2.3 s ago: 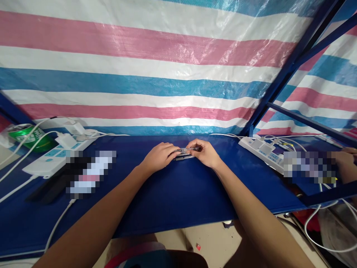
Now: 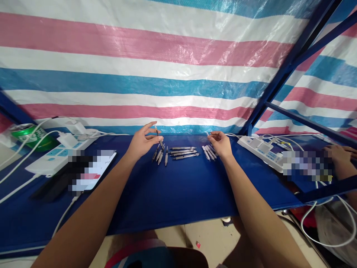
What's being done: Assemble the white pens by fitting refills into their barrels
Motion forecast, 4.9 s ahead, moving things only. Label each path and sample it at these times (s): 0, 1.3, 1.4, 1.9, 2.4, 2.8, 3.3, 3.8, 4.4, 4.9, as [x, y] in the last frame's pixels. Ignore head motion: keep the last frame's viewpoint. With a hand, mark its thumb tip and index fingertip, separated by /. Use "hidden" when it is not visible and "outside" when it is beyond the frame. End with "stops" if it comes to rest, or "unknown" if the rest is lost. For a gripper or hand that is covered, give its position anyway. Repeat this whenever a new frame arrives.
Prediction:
black pen grip with refill: [158, 134] [170, 137] [176, 140] [175, 147] [175, 151] [168, 146] [169, 143] [171, 146] stops
left hand: [164, 138]/[158, 123] [173, 139]/[174, 136] [177, 144]/[179, 140] [178, 146]/[179, 146] [181, 153]/[184, 151] [177, 147]/[177, 131] [178, 145]/[174, 129] [179, 149]/[178, 134] stops
right hand: [207, 136]/[211, 135] [209, 140]/[211, 142] [201, 138]/[201, 139] [192, 145]/[192, 142] [186, 152]/[184, 150] [190, 147]/[189, 144] [191, 145]/[189, 143] [185, 150]/[183, 148] [186, 150]/[184, 147] [185, 151]/[185, 142]

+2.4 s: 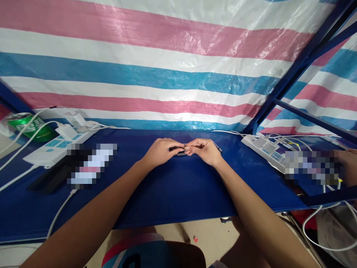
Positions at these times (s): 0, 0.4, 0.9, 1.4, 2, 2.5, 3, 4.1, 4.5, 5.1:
black pen grip with refill: [176, 147] [171, 141] [173, 138] [177, 141] stops
left hand: [183, 149]/[186, 147] [180, 143]/[179, 127] [180, 141]/[177, 123] [181, 145]/[180, 129] [180, 144]/[180, 129] [180, 144]/[180, 130] [181, 146]/[182, 133] [181, 145]/[181, 133] [181, 145]/[182, 134] [183, 143]/[185, 139]
right hand: [189, 149]/[187, 147] [193, 143]/[192, 141] [194, 142]/[192, 139] [188, 146]/[186, 144] [189, 146]/[187, 144] [188, 147]/[187, 138] [187, 147]/[185, 146] [186, 149]/[186, 144] [187, 148]/[186, 147] [186, 150]/[187, 138]

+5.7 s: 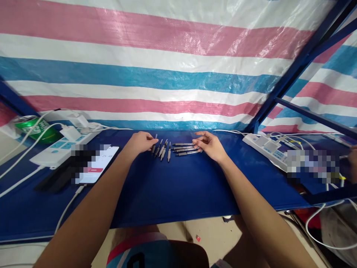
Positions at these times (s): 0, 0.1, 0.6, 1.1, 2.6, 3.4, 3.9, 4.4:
black pen grip with refill: [154, 141] [153, 141] [150, 143] [145, 146] stops
black pen grip with refill: [178, 144] [178, 144] [179, 144] [178, 145] [179, 142] [177, 142] [170, 133] hidden
clear pen barrel: [189, 144] [189, 144] [191, 144] [192, 145] [193, 142] [197, 141] [203, 135] [210, 134]
left hand: [160, 141]/[155, 144] [160, 141]/[155, 145] [174, 143]/[179, 143] [174, 146]/[180, 144] [181, 144]/[184, 142] [180, 143]/[183, 142] [171, 136]/[172, 134] unknown
right hand: [194, 142]/[195, 136] [195, 140]/[196, 135] [199, 145]/[194, 143] [197, 146]/[194, 144] [194, 143]/[194, 142] [194, 144]/[195, 140] [200, 138]/[202, 135] [206, 135]/[208, 132]

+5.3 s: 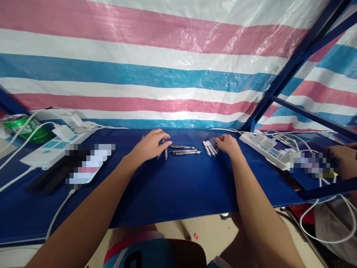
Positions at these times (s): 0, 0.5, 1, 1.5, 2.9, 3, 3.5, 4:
black pen grip with refill: [179, 153] [175, 152] [176, 153] [177, 153] [179, 145] [179, 145] [178, 143] [175, 142]
clear pen barrel: [192, 152] [192, 152] [192, 152] [190, 153] [192, 145] [192, 144] [191, 142] [196, 138]
left hand: [171, 142]/[171, 141] [181, 156]/[180, 154] [180, 155]/[180, 155] [180, 156]/[180, 155] [181, 147]/[183, 148] [181, 147]/[182, 148] [180, 145]/[182, 145] [179, 143]/[181, 145]
right hand: [217, 140]/[219, 143] [213, 132]/[213, 136] [197, 141]/[197, 143] [193, 156]/[194, 153] [191, 146]/[191, 144] [191, 146]/[191, 144] [192, 140]/[190, 142] [194, 141]/[195, 140]

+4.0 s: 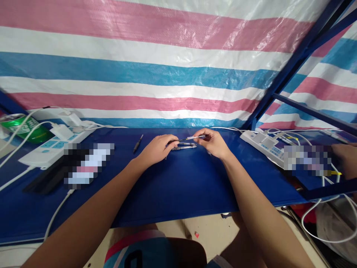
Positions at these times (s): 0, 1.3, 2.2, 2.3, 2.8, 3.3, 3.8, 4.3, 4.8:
black pen grip with refill: [173, 141] [147, 138] [140, 144] stops
clear pen barrel: [195, 137] [220, 135] hidden hidden hidden hidden hidden hidden hidden
black pen grip with refill: [177, 149] [177, 149] [177, 144] stops
left hand: [178, 142]/[180, 144] [159, 138]/[151, 143] [178, 145]/[181, 145] [179, 144]/[182, 144] [180, 144]/[184, 142] [181, 143]/[185, 134] [182, 146]/[186, 141] [180, 146]/[186, 143] [180, 146]/[186, 144]
right hand: [194, 140]/[195, 139] [218, 136]/[218, 135] [203, 133]/[201, 133] [196, 136]/[194, 139] [191, 142]/[190, 143] [190, 144]/[190, 142] [190, 144]/[190, 144] stops

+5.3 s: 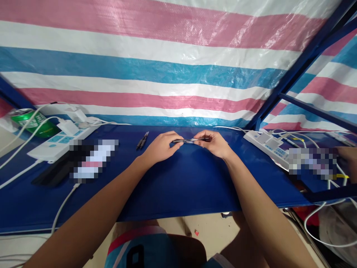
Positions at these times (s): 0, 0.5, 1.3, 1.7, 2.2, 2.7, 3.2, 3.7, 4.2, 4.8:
black pen grip with refill: [178, 141] [175, 139] [167, 130] [152, 136] [152, 138] [152, 140] [152, 140] [152, 140] [152, 140] hidden
clear pen barrel: [196, 139] [198, 138] [206, 134] [214, 131] [223, 136] [224, 135] hidden hidden hidden hidden
clear pen barrel: [192, 142] [192, 142] [192, 142] [192, 142] [192, 142] [191, 144] [194, 140] [193, 138] [195, 139] [198, 137]
left hand: [182, 143]/[186, 142] [180, 142]/[183, 138] [169, 134]/[169, 132] [156, 139]/[155, 140] [167, 136]/[167, 133] [177, 145]/[181, 145] [180, 142]/[186, 139] [183, 141]/[185, 143] [183, 142]/[186, 142] [179, 140]/[182, 140]
right hand: [195, 143]/[195, 140] [196, 142]/[197, 138] [201, 134]/[202, 131] [208, 131]/[209, 130] [223, 136]/[223, 135] [223, 133]/[222, 133] [195, 140]/[193, 139] [195, 140]/[193, 137] [193, 143]/[192, 139] [196, 142]/[197, 136]

